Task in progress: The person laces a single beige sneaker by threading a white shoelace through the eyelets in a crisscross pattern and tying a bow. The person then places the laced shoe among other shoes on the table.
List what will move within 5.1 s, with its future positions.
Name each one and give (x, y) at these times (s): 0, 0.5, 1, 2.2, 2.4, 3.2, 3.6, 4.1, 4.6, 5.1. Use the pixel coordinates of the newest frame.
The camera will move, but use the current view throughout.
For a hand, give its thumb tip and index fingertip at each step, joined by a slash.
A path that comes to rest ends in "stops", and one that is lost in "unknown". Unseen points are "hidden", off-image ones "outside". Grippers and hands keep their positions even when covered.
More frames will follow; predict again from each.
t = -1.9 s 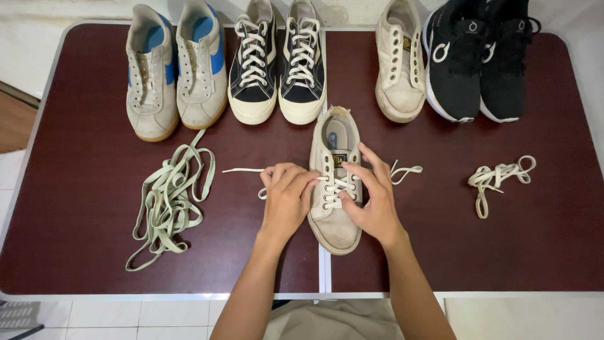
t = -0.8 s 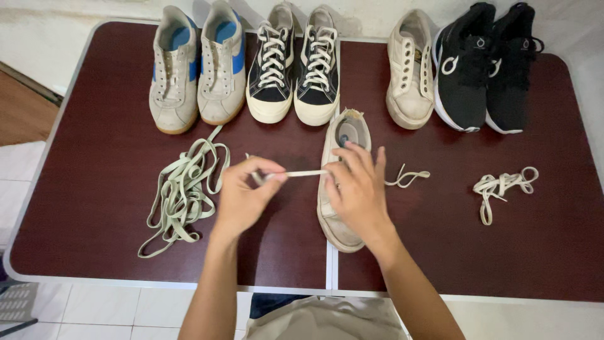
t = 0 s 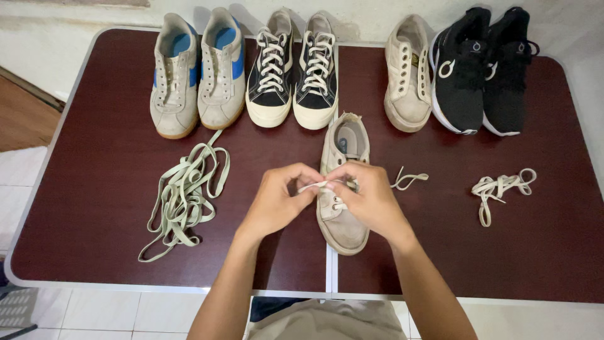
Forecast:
white shoelace: (328, 187) (333, 184) (349, 186) (358, 180) (358, 180) (360, 180) (363, 177) stops
left hand: (314, 190)/(318, 183) (312, 181)/(318, 172) (303, 131)/(301, 121) (359, 172)/(358, 162) stops
right hand: (329, 186)/(329, 178) (340, 182)/(339, 176) (388, 156)/(389, 149) (369, 168)/(374, 164) (371, 167)/(375, 163) (371, 168)/(370, 167) (395, 164)/(391, 164) (401, 159)/(408, 149) (392, 164)/(395, 170) (429, 161)/(435, 154)

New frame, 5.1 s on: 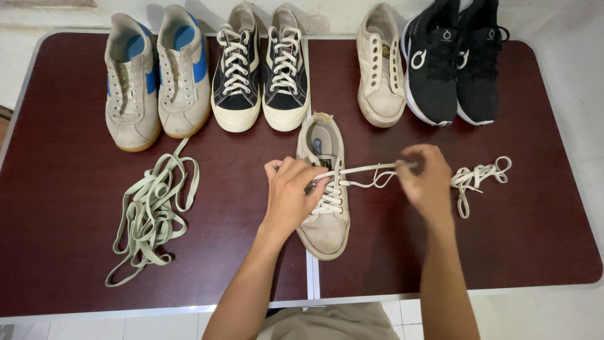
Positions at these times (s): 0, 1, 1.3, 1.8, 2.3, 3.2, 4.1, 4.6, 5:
white shoelace: (338, 181) (334, 179) (332, 184) (334, 184) (333, 185) (353, 185) (399, 189) (341, 187) (325, 187)
left hand: (327, 181)/(325, 173) (324, 178)/(322, 171) (326, 182)/(324, 170) (325, 183)/(323, 170) (337, 196)/(337, 172) (422, 199)/(429, 178) (378, 194)/(380, 175) (306, 167)/(314, 154) (309, 184)/(323, 161)
right hand: (400, 162)/(405, 154) (388, 159)/(389, 160) (343, 174)/(346, 166) (355, 168)/(359, 167) (343, 188)/(347, 183) (423, 182)/(420, 195) (534, 175)/(547, 195) (386, 162)/(384, 154) (333, 170)/(332, 163)

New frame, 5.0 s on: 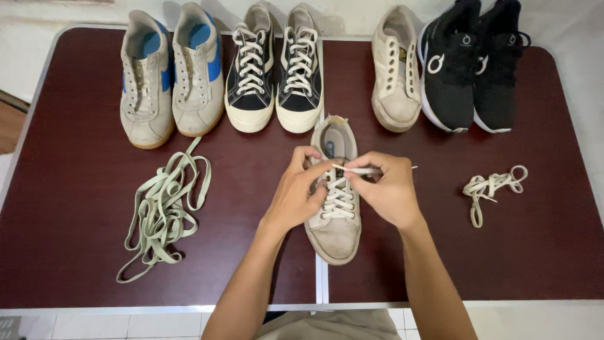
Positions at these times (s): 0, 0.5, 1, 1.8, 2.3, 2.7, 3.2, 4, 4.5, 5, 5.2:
left hand: (322, 186)/(337, 162) (319, 183)/(329, 164) (314, 182)/(323, 165) (323, 181)/(321, 173) (287, 168)/(286, 168) (260, 152)/(256, 147) (319, 178)/(317, 173) (317, 182)/(317, 168) (284, 161)/(282, 157) (318, 184)/(317, 169) (325, 179)/(321, 174)
right hand: (347, 172)/(346, 165) (342, 180)/(341, 172) (338, 180)/(340, 175) (332, 180)/(334, 173) (335, 184)/(336, 175) stops

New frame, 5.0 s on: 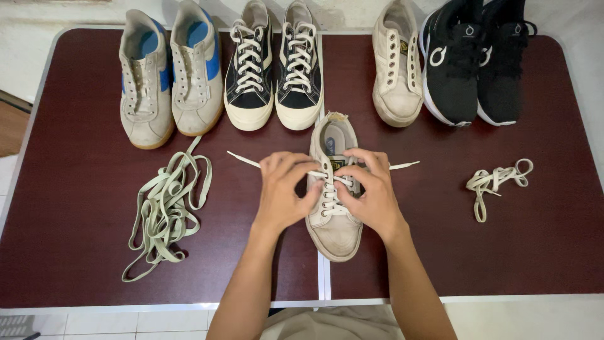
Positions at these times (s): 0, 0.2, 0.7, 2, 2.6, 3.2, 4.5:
white shoelace: (330, 188) (330, 188) (330, 188) (330, 190) (335, 196) (346, 189) (351, 185)
left hand: (319, 184)/(316, 169) (325, 178)/(321, 173) (293, 179)/(279, 183) (232, 165)/(226, 173) (258, 143)/(252, 128) (349, 170)/(348, 162) (352, 174)/(350, 170)
right hand: (337, 186)/(337, 175) (338, 186)/(338, 176) (337, 190)/(345, 162) (338, 183)/(341, 178) (351, 189)/(350, 168) (351, 168)/(364, 167) (360, 168)/(362, 166)

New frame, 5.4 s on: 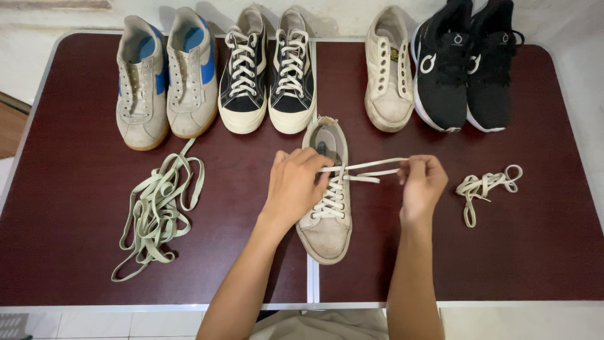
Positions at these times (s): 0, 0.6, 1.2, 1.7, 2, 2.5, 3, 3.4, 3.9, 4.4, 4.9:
white shoelace: (340, 179) (334, 186) (336, 180) (334, 185) (333, 183) (331, 186) (386, 183) (406, 182) (442, 180) (421, 179) (354, 187)
left hand: (327, 174)/(329, 167) (330, 173)/(329, 168) (328, 175)/(329, 167) (328, 179)/(329, 167) (324, 184)/(327, 164) (317, 187)/(324, 164) (391, 202)/(394, 179) (407, 190)/(414, 181) (439, 188)/(445, 181) (414, 184)/(413, 179) (329, 162)/(333, 154)
right hand: (415, 159)/(408, 161) (347, 174)/(350, 168) (405, 157)/(405, 156) (350, 170)/(354, 167) (350, 171)/(355, 170) (352, 186)/(362, 185) (398, 185)/(404, 177) (438, 189)/(439, 183) (517, 230)/(522, 195) (518, 171)/(499, 163) (397, 148)/(386, 147)

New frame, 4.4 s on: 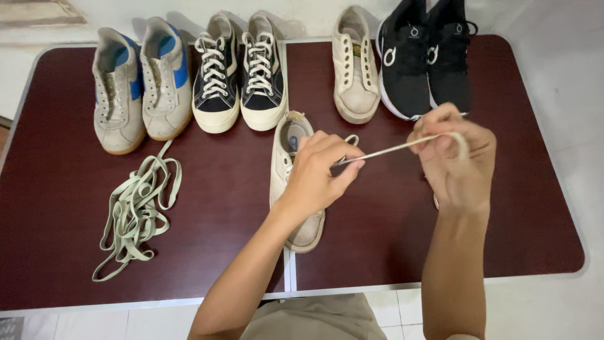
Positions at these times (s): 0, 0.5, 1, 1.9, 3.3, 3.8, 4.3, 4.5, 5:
white shoelace: (363, 158) (306, 172) (290, 174) stops
left hand: (360, 165)/(359, 159) (284, 152)/(287, 143) (275, 168)/(283, 154) (275, 165)/(270, 154) (279, 167)/(274, 155) (256, 158)/(253, 152) (235, 154)/(232, 142) (267, 166)/(263, 150) (276, 163)/(274, 158)
right hand: (443, 140)/(428, 136) (341, 131)/(333, 132) (295, 155)/(293, 149) (286, 164)/(285, 162) (293, 169)/(293, 153) stops

